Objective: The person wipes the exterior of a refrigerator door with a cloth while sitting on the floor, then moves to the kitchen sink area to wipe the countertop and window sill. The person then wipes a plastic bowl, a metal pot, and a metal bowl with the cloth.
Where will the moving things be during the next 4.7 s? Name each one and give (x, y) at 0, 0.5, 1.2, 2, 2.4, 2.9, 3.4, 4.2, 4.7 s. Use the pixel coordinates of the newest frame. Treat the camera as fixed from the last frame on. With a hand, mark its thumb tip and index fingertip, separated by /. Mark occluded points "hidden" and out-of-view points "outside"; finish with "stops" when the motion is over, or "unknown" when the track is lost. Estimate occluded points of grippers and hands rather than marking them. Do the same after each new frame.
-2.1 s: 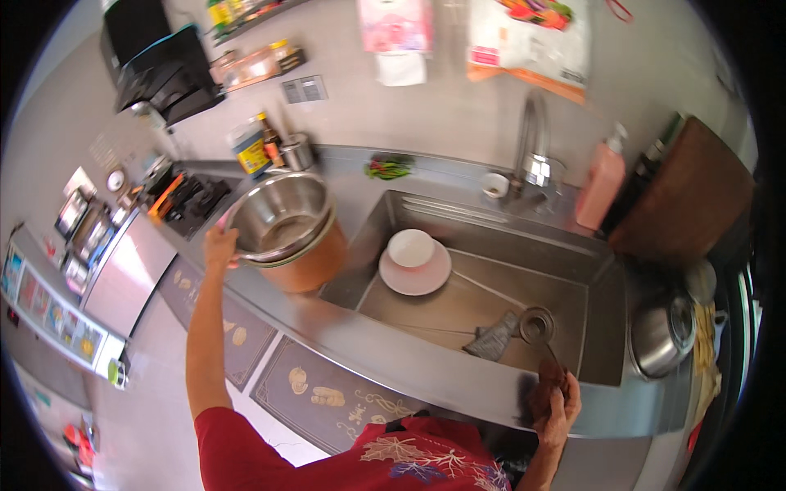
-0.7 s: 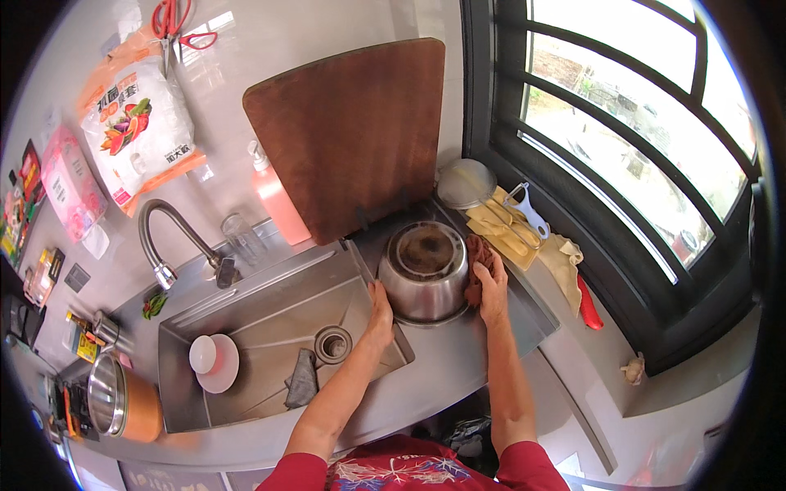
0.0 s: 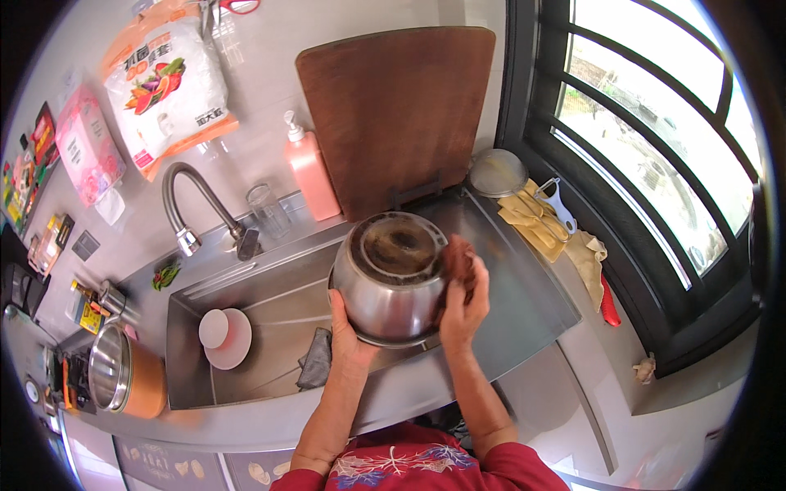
large steel bowl with scorched base: (391, 277) (322, 319) (275, 371) (230, 366) (218, 362) (240, 358) (262, 376) (255, 329) (247, 350)
brown cloth: (457, 263) (340, 277) (294, 290) (307, 299) (220, 390) (283, 352) (250, 294) (273, 353) (323, 389)
left hand: (330, 291)/(359, 278) (347, 352)/(343, 346) (309, 414)/(301, 401) (199, 405)/(203, 364) (212, 394)/(214, 353) (223, 371)/(231, 346) (237, 392)/(249, 380) (214, 341)/(246, 317) (215, 350)/(234, 333)
right hand: (452, 283)/(465, 259) (352, 286)/(342, 260) (292, 294)/(285, 272) (316, 322)/(312, 292) (242, 414)/(223, 405) (307, 367)/(293, 357) (268, 294)/(251, 284) (282, 378)/(267, 369) (338, 393)/(324, 394)

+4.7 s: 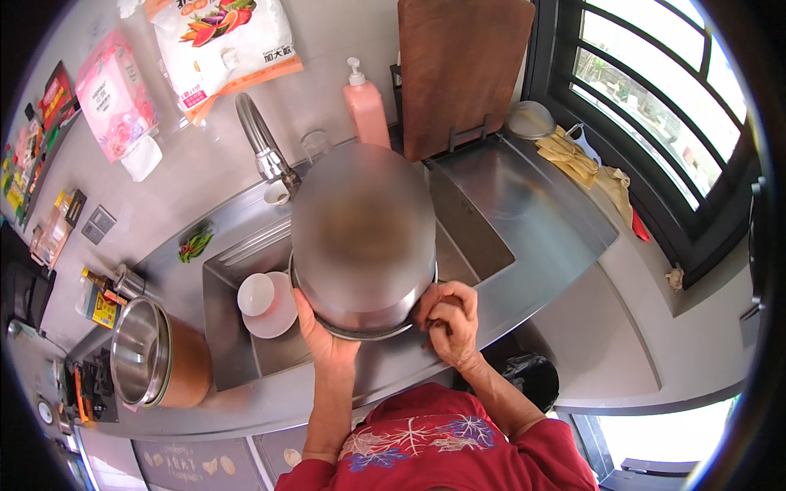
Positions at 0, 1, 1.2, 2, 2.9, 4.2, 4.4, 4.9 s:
large steel bowl with scorched base: (362, 264) (390, 256) (389, 256) (381, 256) (382, 274) (386, 287) (392, 275) (360, 277)
brown cloth: (425, 312) (426, 183) (453, 192) (488, 189) (381, 300) (414, 211) (354, 301) (426, 348)
left hand: (295, 291)/(318, 268) (439, 305)/(418, 313) (427, 308)/(400, 276) (315, 284)/(309, 307) (327, 293)/(320, 322) (328, 293)/(320, 323) (325, 291)/(325, 313) (301, 293)/(301, 313)
right hand: (437, 316)/(432, 313) (422, 210)/(417, 183) (443, 211)/(436, 179) (474, 223)/(480, 208) (381, 312)/(372, 287) (416, 234)/(416, 206) (360, 279)/(352, 250) (422, 335)/(400, 318)

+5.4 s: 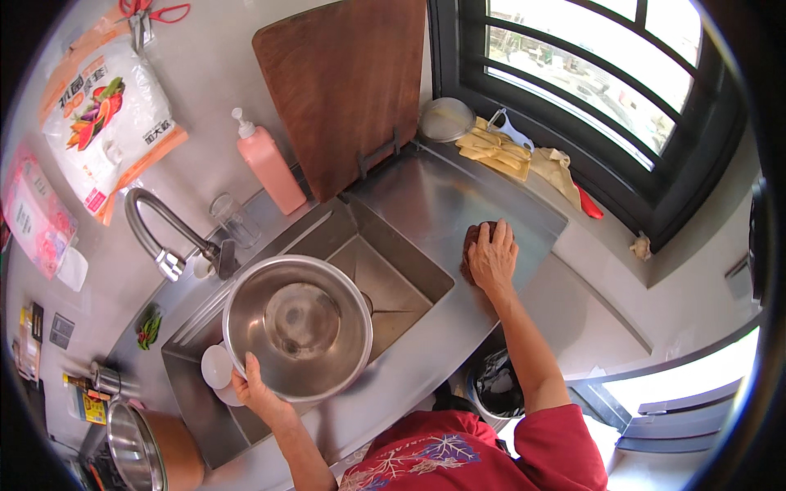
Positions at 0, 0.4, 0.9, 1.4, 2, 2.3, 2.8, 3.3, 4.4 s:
large steel bowl with scorched base: (297, 328) (296, 314) (298, 321) (297, 324) (300, 324) (305, 320) (309, 312) stops
brown cloth: (476, 245) (441, 193) (388, 188) (464, 242) (411, 173) (434, 176) (527, 242) (397, 209) (421, 260)
left hand: (248, 356)/(245, 353) (260, 344)/(250, 336) (283, 355)/(270, 346) (284, 360)/(272, 351) (283, 357)/(267, 347) (285, 352)/(270, 341) (289, 346)/(281, 339) (291, 351)/(281, 346) (294, 348)/(286, 346)
right hand: (475, 245)/(488, 225) (442, 186)/(448, 174) (378, 196)/(385, 177) (469, 270)/(460, 240) (402, 182)/(407, 161) (432, 187)/(436, 169) (526, 257)/(532, 233) (398, 231)/(396, 207) (442, 279)/(440, 273)

